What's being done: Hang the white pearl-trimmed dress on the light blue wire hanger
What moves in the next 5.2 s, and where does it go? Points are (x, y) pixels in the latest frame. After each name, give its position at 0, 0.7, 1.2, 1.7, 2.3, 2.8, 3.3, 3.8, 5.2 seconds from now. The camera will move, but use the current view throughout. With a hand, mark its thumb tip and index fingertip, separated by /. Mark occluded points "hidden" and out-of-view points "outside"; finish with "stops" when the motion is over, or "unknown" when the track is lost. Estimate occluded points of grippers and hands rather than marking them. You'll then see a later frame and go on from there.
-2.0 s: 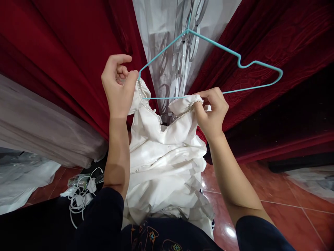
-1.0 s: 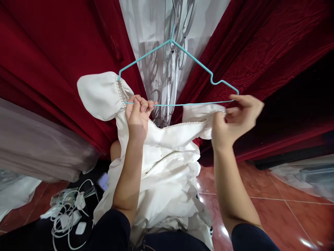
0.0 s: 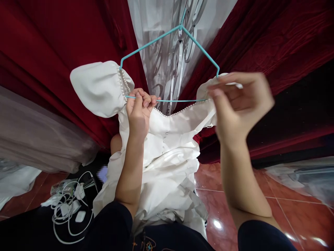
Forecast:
white pearl-trimmed dress: (162, 153) (163, 151) (165, 151) (163, 152) (163, 156) (162, 157) (164, 156) (165, 161) (156, 162)
light blue wire hanger: (170, 101) (175, 101) (178, 99) (177, 99) (178, 98) (178, 99) (175, 99) (174, 101) (182, 100)
left hand: (140, 91)/(143, 98) (142, 103)/(134, 89) (122, 82)/(131, 72) (109, 99)/(115, 95) (119, 113)/(122, 110) (133, 105)/(134, 99) (139, 95)/(141, 98) (135, 93)/(136, 98) (89, 86)/(84, 72)
right hand: (211, 92)/(217, 82) (177, 107)/(174, 102) (182, 103)/(178, 100) (181, 99)/(179, 100) (184, 98)/(183, 101) (182, 99)/(180, 101) (212, 86)/(237, 65) unknown

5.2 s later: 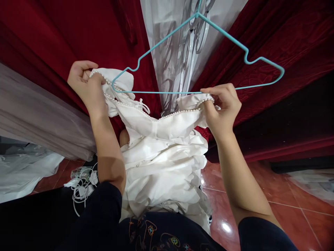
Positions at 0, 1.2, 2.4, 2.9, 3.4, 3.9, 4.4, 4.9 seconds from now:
white pearl-trimmed dress: (162, 153) (167, 155) (167, 151) (168, 151) (170, 153) (171, 154) (167, 151) (167, 152)
light blue wire hanger: (190, 93) (185, 94) (178, 95) (177, 94) (180, 92) (180, 93) (183, 91) (184, 92)
left hand: (101, 81)/(97, 67) (161, 83)/(165, 95) (156, 79)/(161, 95) (158, 82)/(162, 96) (179, 104)/(180, 101) (176, 115)/(179, 117) (159, 112)/(161, 107) (149, 103)/(133, 101)
right hand: (204, 100)/(199, 95) (206, 109)/(201, 94) (244, 53)/(265, 35) (184, 104)/(182, 97) (190, 103)/(183, 94) (189, 105)/(182, 99) (185, 107)/(183, 104) (190, 104)/(186, 93)

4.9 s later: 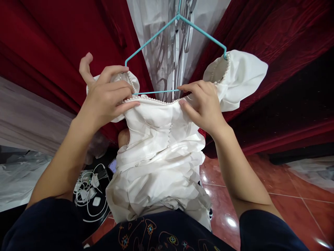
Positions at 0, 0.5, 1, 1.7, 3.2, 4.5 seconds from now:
white pearl-trimmed dress: (162, 150) (163, 149) (163, 155) (160, 153) (161, 156) (162, 158)
light blue wire hanger: (175, 91) (174, 91) (172, 91) (172, 88) (178, 88) (181, 89)
left hand: (142, 104)/(126, 103) (83, 61)/(74, 79) (109, 113)/(111, 114) (136, 103)/(143, 101) (140, 103)/(146, 100) (162, 99)/(165, 100)
right hand: (181, 102)/(177, 92) (180, 104)/(176, 93) (181, 104)/(176, 92) (200, 83)/(198, 71) (190, 84)/(192, 94) (193, 89)/(198, 97)

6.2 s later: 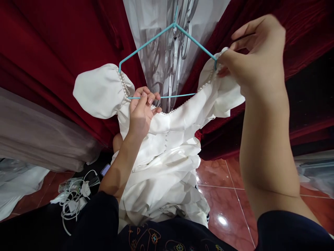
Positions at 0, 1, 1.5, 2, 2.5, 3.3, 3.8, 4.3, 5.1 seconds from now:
light blue wire hanger: (170, 97) (170, 95) (171, 95) (175, 94) (176, 94) (166, 95) (165, 96) (167, 94) (182, 96)
left hand: (148, 91)/(147, 95) (165, 117)/(165, 116) (159, 118)/(145, 114) (124, 109)/(122, 100) (97, 94)/(90, 89) (119, 101)/(122, 92) (130, 97)/(132, 101) (129, 95)/(134, 99) (129, 114)/(126, 112)
right hand: (225, 59)/(239, 39) (178, 108)/(169, 96) (170, 116)/(176, 111) (175, 112)/(182, 109) (179, 106)/(182, 106) (178, 108)/(178, 105) (215, 77)/(215, 71) unknown

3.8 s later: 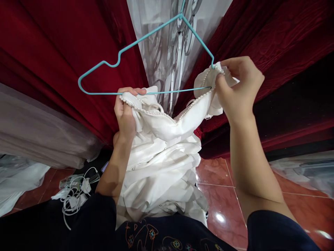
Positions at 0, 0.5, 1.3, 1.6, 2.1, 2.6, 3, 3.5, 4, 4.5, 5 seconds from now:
white pearl-trimmed dress: (162, 155) (165, 154) (161, 160) (159, 157) (162, 157) (161, 157) (161, 156) (161, 155) (165, 147) (162, 151) (164, 152)
light blue wire hanger: (167, 92) (170, 90) (184, 93) (183, 92) (183, 91) (183, 92) (183, 92) (182, 90) (173, 93) (170, 93) (176, 92)
left hand: (131, 93)/(133, 97) (130, 91)/(135, 95) (129, 111)/(126, 109) (99, 90)/(92, 88) (139, 89)/(138, 68) (121, 77)/(120, 71) (149, 75)/(140, 60) (150, 88)/(159, 90) (147, 88)/(149, 97) (145, 88)/(147, 97) (153, 89)/(157, 92)

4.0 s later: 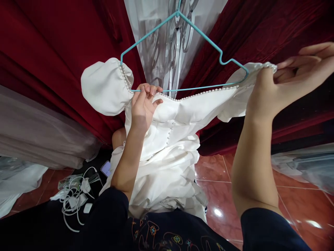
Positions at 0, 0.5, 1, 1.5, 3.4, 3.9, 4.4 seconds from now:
white pearl-trimmed dress: (164, 145) (161, 149) (163, 149) (165, 150) (161, 148) (162, 153) (166, 151)
left hand: (146, 86)/(148, 94) (144, 86)/(146, 95) (152, 87)/(156, 90) (135, 81)/(124, 59) (137, 86)/(142, 90) (136, 84)/(145, 88) (137, 88)/(147, 88)
right hand: (270, 66)/(290, 61) (210, 69)/(216, 61) (184, 101)/(181, 90) (186, 100)/(182, 90) unknown

